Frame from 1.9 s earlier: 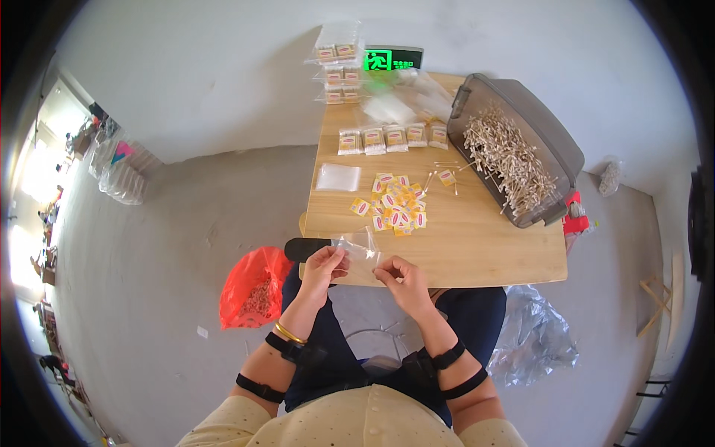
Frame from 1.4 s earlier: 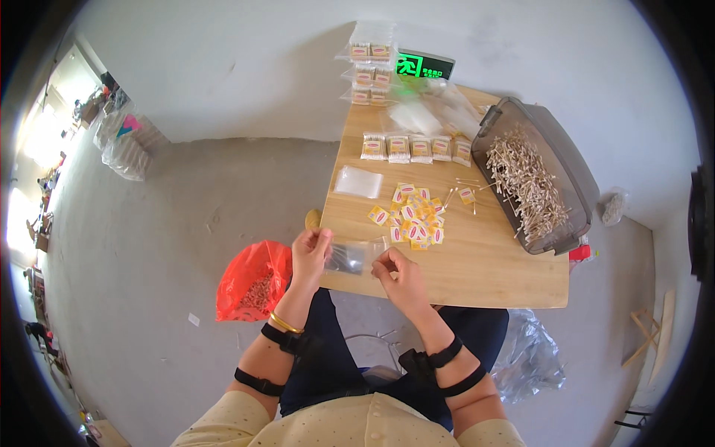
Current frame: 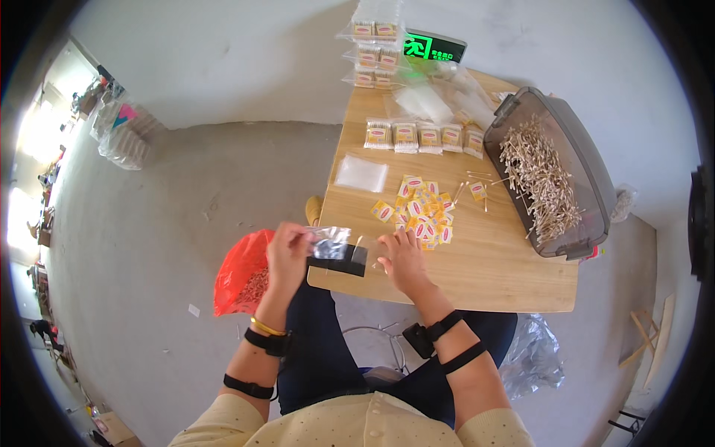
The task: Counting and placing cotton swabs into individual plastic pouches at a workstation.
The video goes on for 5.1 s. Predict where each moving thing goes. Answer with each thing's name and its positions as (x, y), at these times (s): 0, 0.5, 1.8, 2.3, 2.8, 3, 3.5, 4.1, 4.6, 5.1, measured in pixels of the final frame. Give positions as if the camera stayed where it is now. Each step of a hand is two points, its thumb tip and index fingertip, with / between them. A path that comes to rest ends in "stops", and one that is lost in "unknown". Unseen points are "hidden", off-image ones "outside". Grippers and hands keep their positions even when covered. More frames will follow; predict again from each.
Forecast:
clear plastic pouch: (328, 242) (288, 256) (349, 290) (343, 291) (347, 283) (350, 282) (345, 292) (339, 303) (332, 302) (286, 249)
clear plastic pouch: (370, 249) (377, 179) (377, 197) stops
left hand: (308, 236)/(305, 235) (265, 247)/(264, 247) (344, 307)/(338, 299) (333, 301)/(346, 300) (339, 298)/(348, 298) (340, 298)/(349, 298) (348, 305)/(337, 273) (348, 309)/(347, 266) (338, 314)/(336, 281) (291, 263)/(290, 235)
right hand: (383, 258)/(381, 246) (360, 207)/(370, 196) (345, 309)/(357, 309) (341, 316)/(355, 312) (348, 307)/(357, 303) (350, 307)/(356, 303) (372, 295)/(374, 289) (361, 297)/(358, 298) (352, 300)/(346, 299) (366, 297)/(362, 298)

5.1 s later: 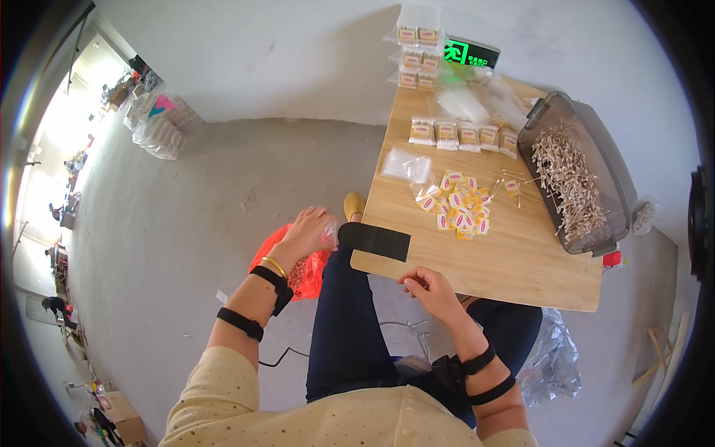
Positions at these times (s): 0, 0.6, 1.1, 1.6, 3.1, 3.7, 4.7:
clear plastic pouch: (330, 234) (348, 233) stops
row of cotton swabs: hidden hidden hidden hidden hidden (496, 230) (493, 248)
left hand: (333, 248)/(334, 221) (352, 252)/(359, 223) (362, 257)/(369, 224) (456, 288)/(461, 251) (466, 240)/(469, 211) (494, 261)/(494, 224) (486, 279)/(489, 244)
right hand: (406, 282)/(402, 283) (404, 286)/(402, 286) (401, 291)/(403, 290) (509, 216)/(513, 211) (498, 208)/(511, 206) (513, 187)/(517, 178) (530, 201)/(528, 190)

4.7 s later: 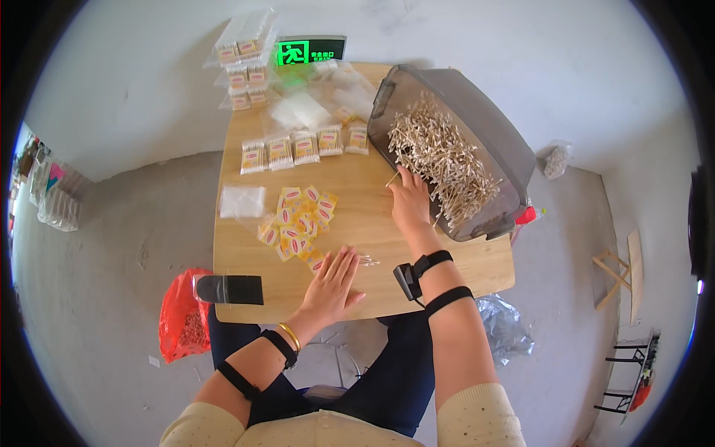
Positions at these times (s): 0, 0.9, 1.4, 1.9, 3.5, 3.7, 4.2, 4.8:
left hand: (364, 295)/(355, 257) (362, 295)/(358, 259) (365, 299)/(361, 261) (365, 297)/(360, 260) (363, 300)/(358, 264) (362, 302)/(359, 266) (363, 304)/(360, 268) (370, 301)/(368, 267)
right hand: (398, 194)/(393, 183) (426, 228)/(430, 220) (388, 258)/(384, 251) (369, 254)/(366, 238) (398, 237)/(402, 224) (397, 250)/(401, 231) (398, 237)/(395, 228) (406, 229)/(407, 224)

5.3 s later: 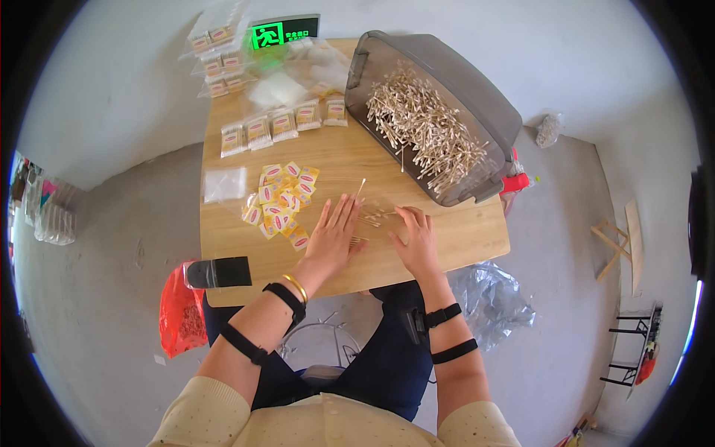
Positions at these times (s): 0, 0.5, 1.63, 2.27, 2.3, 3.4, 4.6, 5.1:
left hand: (365, 243)/(356, 203) (349, 242)/(348, 208) (354, 224)/(343, 185) (352, 260)/(341, 221) (353, 259)/(341, 219) (352, 263)/(347, 220) (323, 232)/(308, 195) (344, 270)/(332, 227)
right hand: (396, 228)/(398, 208) (383, 214)/(378, 200) (394, 195)/(395, 193) (370, 214)/(367, 210) (371, 214)/(368, 209) (394, 208)/(383, 200) (388, 216)/(379, 205) (370, 248)/(379, 221)

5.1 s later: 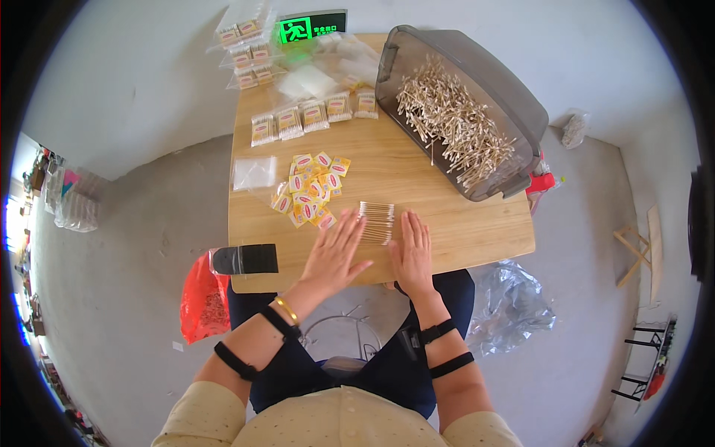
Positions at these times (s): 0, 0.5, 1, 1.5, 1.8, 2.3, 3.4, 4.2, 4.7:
left hand: (370, 261)/(360, 219) (390, 253)/(378, 209) (341, 253)/(346, 232) (343, 252)/(348, 235) (345, 252)/(349, 236) (346, 252)/(350, 235) (347, 253)/(351, 235) (349, 252)/(352, 235) (366, 257)/(356, 225)
right hand: (397, 241)/(407, 214) (408, 247)/(417, 223) (380, 268)/(378, 246) (371, 263)/(369, 240) (372, 257)/(370, 237) (373, 253)/(370, 232) (379, 225)/(374, 218) (383, 215)/(378, 212) (390, 225)/(384, 219)

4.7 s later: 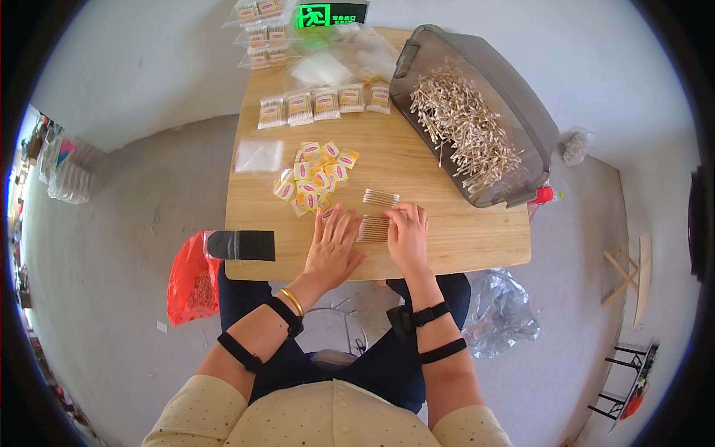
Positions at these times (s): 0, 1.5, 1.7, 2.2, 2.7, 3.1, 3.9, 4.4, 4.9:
row of cotton swabs: (375, 229) (377, 230) (366, 233) hidden hidden hidden (269, 237) (260, 243) (256, 241)
yellow paper label: hidden hidden hidden (302, 199) (326, 234) (323, 233) (262, 236) (255, 241) (252, 239)
left hand: (366, 252)/(359, 219) (333, 222)/(317, 188) (262, 200)/(254, 187) (306, 204)/(297, 195) (323, 230)/(317, 224) (318, 226)/(311, 219) (249, 246)/(241, 245) stops
right hand: (393, 222)/(388, 215) (360, 250)/(388, 216) (346, 256)/(376, 218) unknown

